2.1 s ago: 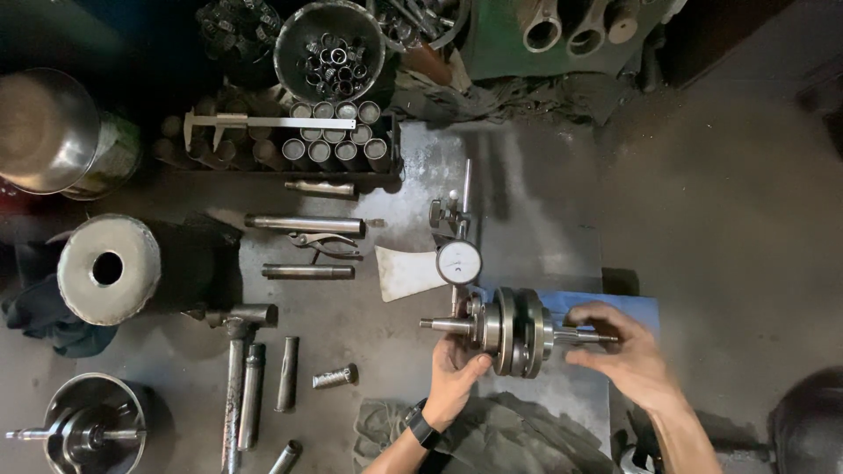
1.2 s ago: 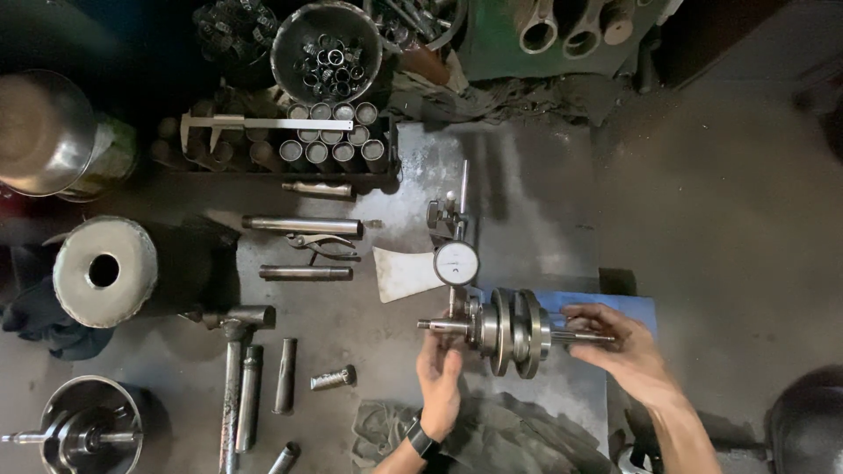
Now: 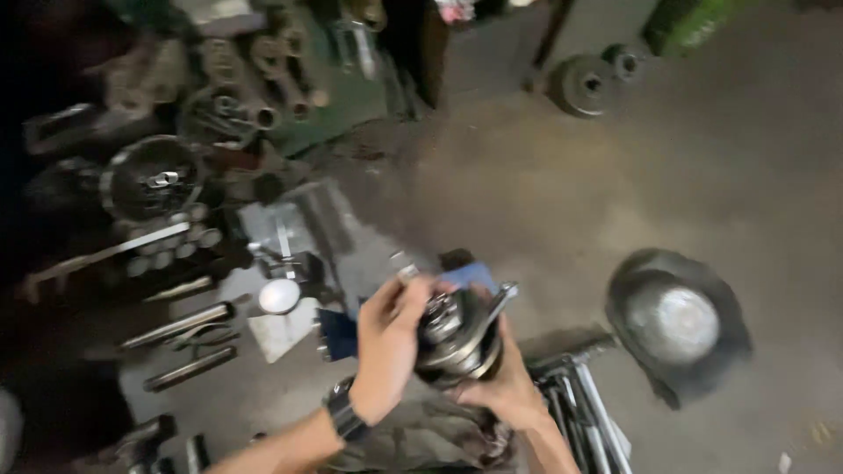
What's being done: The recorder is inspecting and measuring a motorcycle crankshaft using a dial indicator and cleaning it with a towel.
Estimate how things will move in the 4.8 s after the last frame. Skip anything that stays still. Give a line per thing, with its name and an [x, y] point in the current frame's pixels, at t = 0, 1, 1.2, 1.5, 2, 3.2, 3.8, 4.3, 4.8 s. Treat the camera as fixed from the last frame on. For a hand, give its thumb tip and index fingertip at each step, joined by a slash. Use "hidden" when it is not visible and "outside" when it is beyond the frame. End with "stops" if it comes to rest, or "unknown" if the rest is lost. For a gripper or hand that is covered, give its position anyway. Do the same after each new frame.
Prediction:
steel motorcycle crankshaft with connecting rod: [457, 337] [719, 287] [689, 302] [522, 337] [355, 353] [359, 335] [379, 336] stops
left hand: [421, 282]/[439, 284] [462, 328]/[464, 304] [452, 342]/[458, 323] [446, 341]/[457, 323] [312, 375]/[316, 361] [329, 361]/[334, 358] [349, 366]/[340, 343] [350, 366]/[349, 347] [348, 365]/[349, 347]
right hand: [453, 395]/[478, 297] [700, 293]/[759, 280] [667, 321]/[713, 295] [557, 389]/[550, 290] [387, 377]/[377, 314] [381, 324]/[363, 283] [427, 317]/[430, 324] [423, 333]/[418, 310] [428, 328]/[427, 313]

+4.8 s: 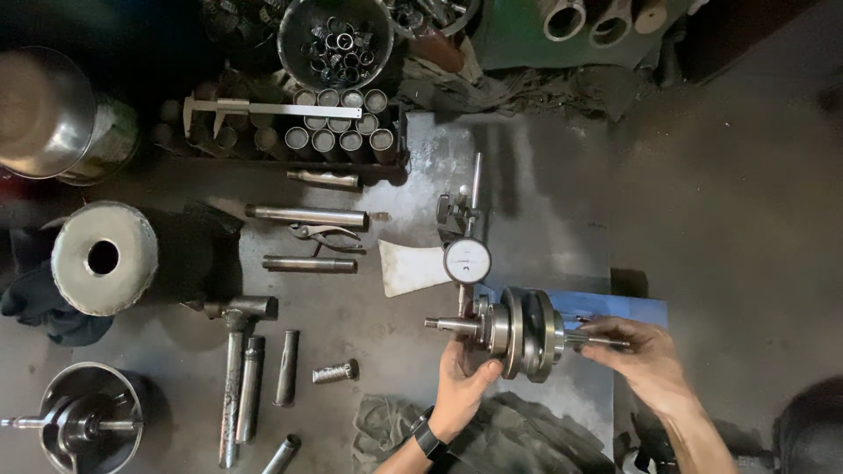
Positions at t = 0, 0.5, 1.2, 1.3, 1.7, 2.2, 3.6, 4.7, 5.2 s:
steel motorcycle crankshaft with connecting rod: [526, 334] [527, 335] [531, 334] [532, 334] [532, 335] [551, 339] [529, 335] stops
left hand: [497, 361]/[487, 329] [498, 363]/[485, 325] [498, 363]/[482, 320] [499, 361]/[481, 316] [500, 362]/[482, 320] [503, 365]/[473, 306] [500, 365]/[480, 320] stops
right hand: [586, 354]/[587, 333] [586, 348]/[586, 342] [592, 347]/[590, 344] [593, 348]/[590, 343] [595, 344]/[592, 346] [625, 347]/[628, 351] [588, 356]/[590, 330] [579, 359]/[581, 326] [586, 343]/[585, 341]

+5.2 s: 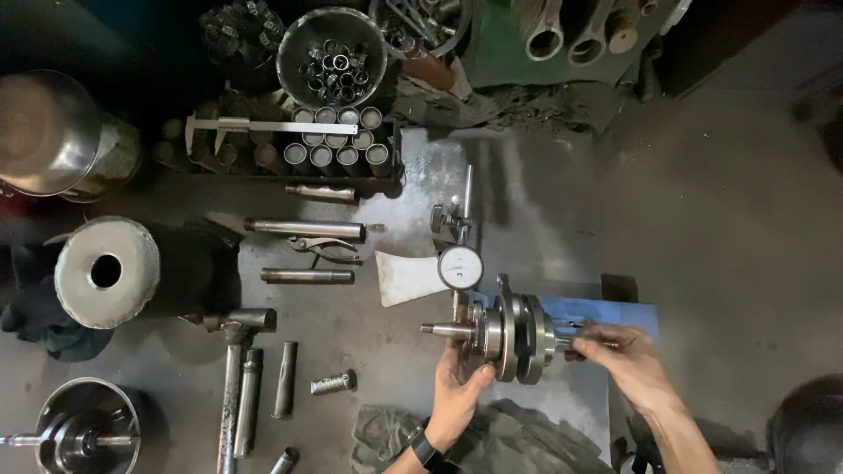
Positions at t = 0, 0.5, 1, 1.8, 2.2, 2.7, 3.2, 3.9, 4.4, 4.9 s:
left hand: [491, 365]/[473, 326] [490, 367]/[473, 326] [489, 367]/[473, 326] [489, 368]/[468, 326] [485, 368]/[469, 329] [473, 363]/[460, 329] [463, 343]/[467, 335] [470, 341]/[475, 347] outside outside
right hand: [579, 347]/[578, 346] [582, 342]/[572, 326] [576, 353]/[576, 339] [574, 354]/[577, 330] [578, 340]/[577, 343] [571, 360]/[572, 330] [512, 261]/[496, 270] [511, 282]/[512, 263] unknown

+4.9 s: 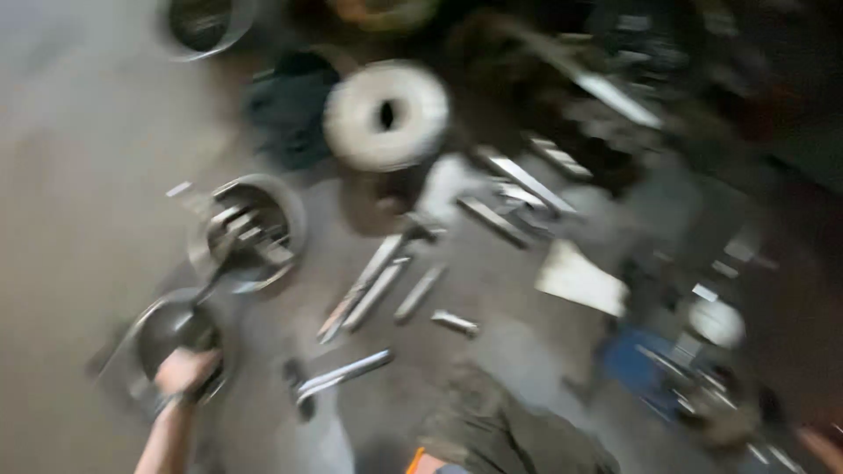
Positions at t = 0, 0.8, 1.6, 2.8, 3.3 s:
steel motorcycle crankshaft with connecting rod: [705, 408] [705, 408] [705, 408] [708, 413] [576, 427]
small steel piston pin: hidden outside [840, 440] hidden hidden
left hand: [241, 337]/[226, 340] outside [813, 435]/[827, 416] outside/[832, 467] outside
right hand: [794, 440]/[803, 421] outside [842, 457]/outside outside outside

